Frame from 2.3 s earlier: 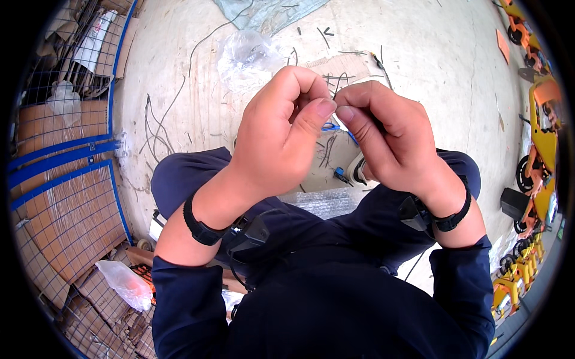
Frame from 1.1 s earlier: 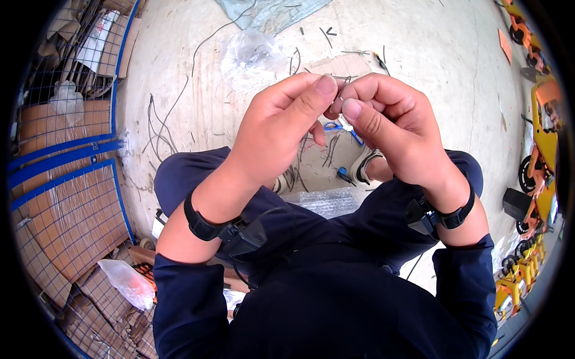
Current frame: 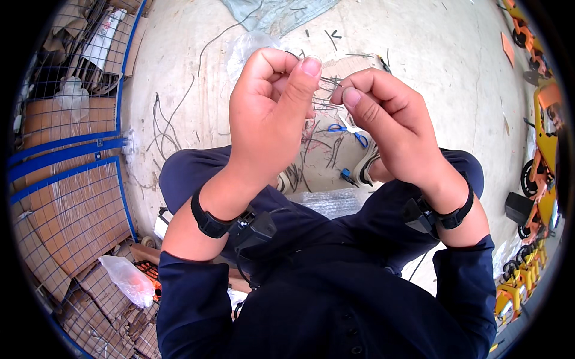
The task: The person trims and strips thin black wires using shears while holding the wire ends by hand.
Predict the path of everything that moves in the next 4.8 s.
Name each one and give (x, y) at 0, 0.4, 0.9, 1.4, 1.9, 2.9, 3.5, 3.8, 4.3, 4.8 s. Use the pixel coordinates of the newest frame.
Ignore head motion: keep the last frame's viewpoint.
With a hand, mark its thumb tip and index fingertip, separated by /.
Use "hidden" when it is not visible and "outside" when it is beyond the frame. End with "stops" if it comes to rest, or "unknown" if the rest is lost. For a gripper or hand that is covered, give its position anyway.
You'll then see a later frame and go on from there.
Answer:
thin black wire: (325, 79) (335, 72) (344, 75) (338, 80) (339, 79) (341, 80) (340, 81) (335, 92) (344, 85) (338, 91)
left hand: (314, 61)/(304, 77) (339, 97)/(333, 88) (320, 100)/(329, 89) (324, 106)/(329, 96) (315, 107)/(322, 100) (326, 108)/(330, 97) (314, 104)/(322, 99) (308, 94)/(312, 91) (326, 107)/(332, 99) (317, 118)/(327, 109)
right hand: (349, 97)/(338, 99) (352, 100)/(345, 96) (349, 107)/(345, 101) (355, 107)/(350, 103) (356, 116)/(347, 102) (356, 105)/(351, 102) (355, 111)/(348, 105) (358, 115)/(351, 109) (360, 110)/(354, 107) (357, 121)/(353, 121)

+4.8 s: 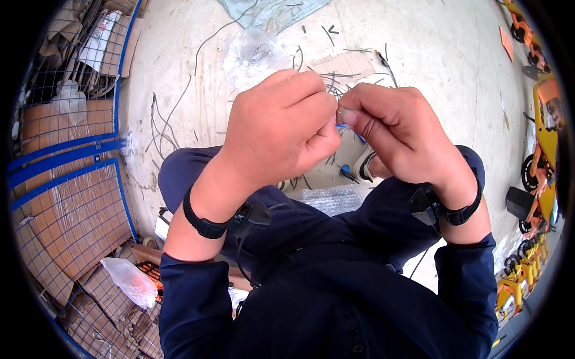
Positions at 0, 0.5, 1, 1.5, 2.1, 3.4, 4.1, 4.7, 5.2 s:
thin black wire: (334, 88) (336, 91) (333, 88) (322, 57) (296, 36) (314, 77) (350, 105) (354, 106) (352, 113)
blue-handled scissors: (347, 127) (347, 127) (347, 127) (347, 127) (347, 127) (351, 84) (341, 134) (349, 132) (347, 132)
left hand: (313, 115)/(323, 107) (317, 111)/(324, 107) (322, 112)/(322, 107) (328, 78)/(334, 80) (297, 47)/(311, 56) (301, 94)/(311, 91) (326, 116)/(344, 110) (328, 122)/(346, 113) (324, 122)/(342, 111)
right hand: (355, 118)/(350, 118) (353, 115)/(347, 114) (354, 112)/(344, 111) (341, 97)/(334, 106) (361, 78)/(351, 86) (354, 94)/(359, 97) (354, 137)/(374, 149) (358, 135)/(374, 143) (357, 136)/(369, 140)

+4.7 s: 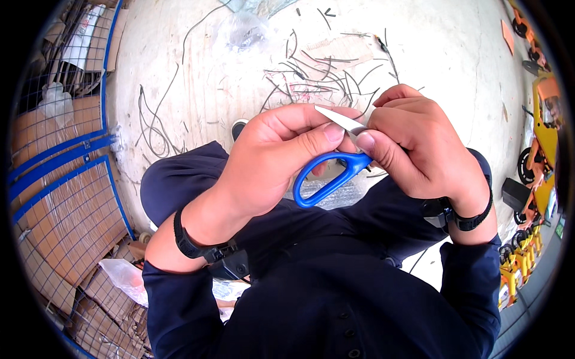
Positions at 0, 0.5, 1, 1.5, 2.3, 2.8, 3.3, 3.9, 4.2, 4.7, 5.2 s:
thin black wire: (367, 108) (363, 116) (364, 107) (362, 112) (367, 126) (370, 132) (360, 108) stops
blue-handled scissors: (364, 145) (363, 146) (366, 138) (401, 81) (409, 87) (387, 92) (372, 155) (372, 146) (373, 145) (376, 149) (370, 150)
left hand: (335, 126)/(356, 113) (331, 127)/(351, 111) (330, 132)/(349, 118) (329, 128)/(351, 114) (346, 146)/(352, 133) (356, 152)/(367, 144) (337, 130)/(355, 119) (343, 127)/(361, 118) (341, 134)/(358, 129) (338, 133)/(361, 122) (337, 137)/(360, 120)
right hand: (369, 141)/(385, 149) (368, 142)/(380, 145) (372, 135)/(384, 137) (371, 115)/(366, 93) (369, 97)/(376, 111) (363, 110)/(369, 109) (376, 151)/(381, 147) (377, 139)/(385, 137) (379, 137)/(388, 138) (379, 139)/(385, 139) (373, 143)/(379, 139)

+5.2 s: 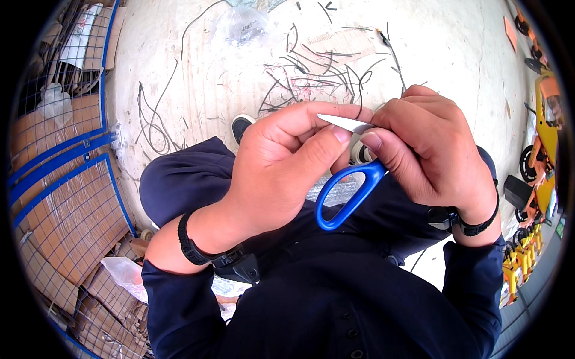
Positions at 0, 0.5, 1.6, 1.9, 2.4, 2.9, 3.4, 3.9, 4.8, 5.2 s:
thin black wire: (361, 101) (359, 98) (359, 99) (357, 97) (349, 94) (352, 92) (357, 95) (353, 102) (358, 97) (352, 97)
blue-handled scissors: (374, 148) (374, 145) (374, 146) (374, 144) (378, 136) (375, 152) (372, 145) (387, 128) (373, 145) (377, 140)
left hand: (339, 135)/(363, 117) (340, 134)/(360, 118) (336, 133)/(359, 113) (334, 133)/(356, 118) (333, 127)/(352, 119) (330, 133)/(355, 102) (329, 135)/(354, 118) (329, 124)/(349, 105) (334, 137)/(357, 119) (333, 131)/(354, 121)
right hand: (377, 141)/(383, 136) (376, 134)/(387, 135) (376, 136)/(384, 134) (374, 135)/(384, 133) (380, 117)/(390, 119) (373, 144)/(381, 138) (372, 137)/(382, 135) (388, 105)/(397, 108) (373, 134)/(382, 132) (373, 130)/(386, 131)

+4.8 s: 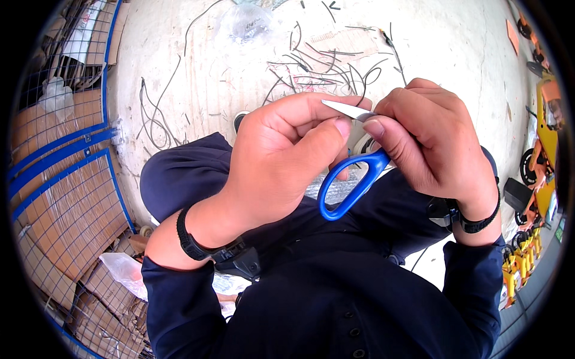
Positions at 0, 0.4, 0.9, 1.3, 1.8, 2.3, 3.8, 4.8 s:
thin black wire: (365, 90) (359, 89) (354, 85) (347, 78) (376, 115) (374, 127) (370, 104) (355, 79)
blue-handled scissors: (378, 137) (382, 132) (385, 128) (419, 84) (431, 85) (421, 95) (384, 149) (397, 133)
left hand: (341, 127)/(363, 111) (340, 122)/(360, 113) (336, 118)/(354, 112) (325, 114)/(349, 94) (338, 135)/(364, 117) (359, 157)/(361, 140) (347, 136)/(365, 115) (332, 113)/(350, 93)
right hand: (379, 127)/(387, 125) (379, 122)/(391, 124) (380, 116)/(393, 118) (414, 64)/(410, 79) (394, 90)/(376, 84) (376, 107)/(385, 101) (384, 139)/(394, 147) (397, 119)/(403, 125)

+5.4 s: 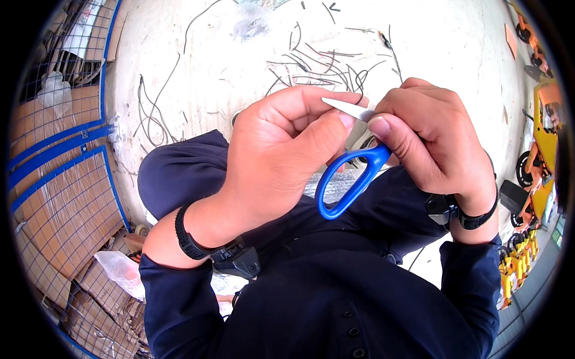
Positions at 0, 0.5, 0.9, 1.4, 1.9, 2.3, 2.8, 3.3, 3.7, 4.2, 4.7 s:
thin black wire: (362, 90) (359, 92) (361, 85) (358, 82) (365, 95) (375, 123) (366, 119) (369, 107) (364, 112) (366, 116) (372, 112)
blue-handled scissors: (381, 135) (394, 119) (385, 135) (408, 92) (428, 95) (421, 104) (425, 116) (436, 122) (429, 146) (430, 145) (439, 133)
left hand: (343, 111)/(358, 99) (339, 114)/(354, 102) (339, 109)/(355, 93) (332, 105)/(349, 92) (349, 116)/(361, 104) (355, 140)/(361, 130) (344, 124)/(345, 115) (348, 104)/(357, 98) (343, 106)/(356, 104) (344, 114)/(351, 110) (351, 114)/(356, 109)
right hand: (378, 128)/(385, 128) (393, 105)/(401, 116) (385, 125)/(392, 126) (407, 78)/(411, 101) (387, 103)/(369, 59) (378, 109)/(367, 95) (379, 133)/(384, 122) (383, 119)/(390, 109) (378, 127)/(388, 105) (376, 131)/(386, 106) (382, 113)/(394, 101)

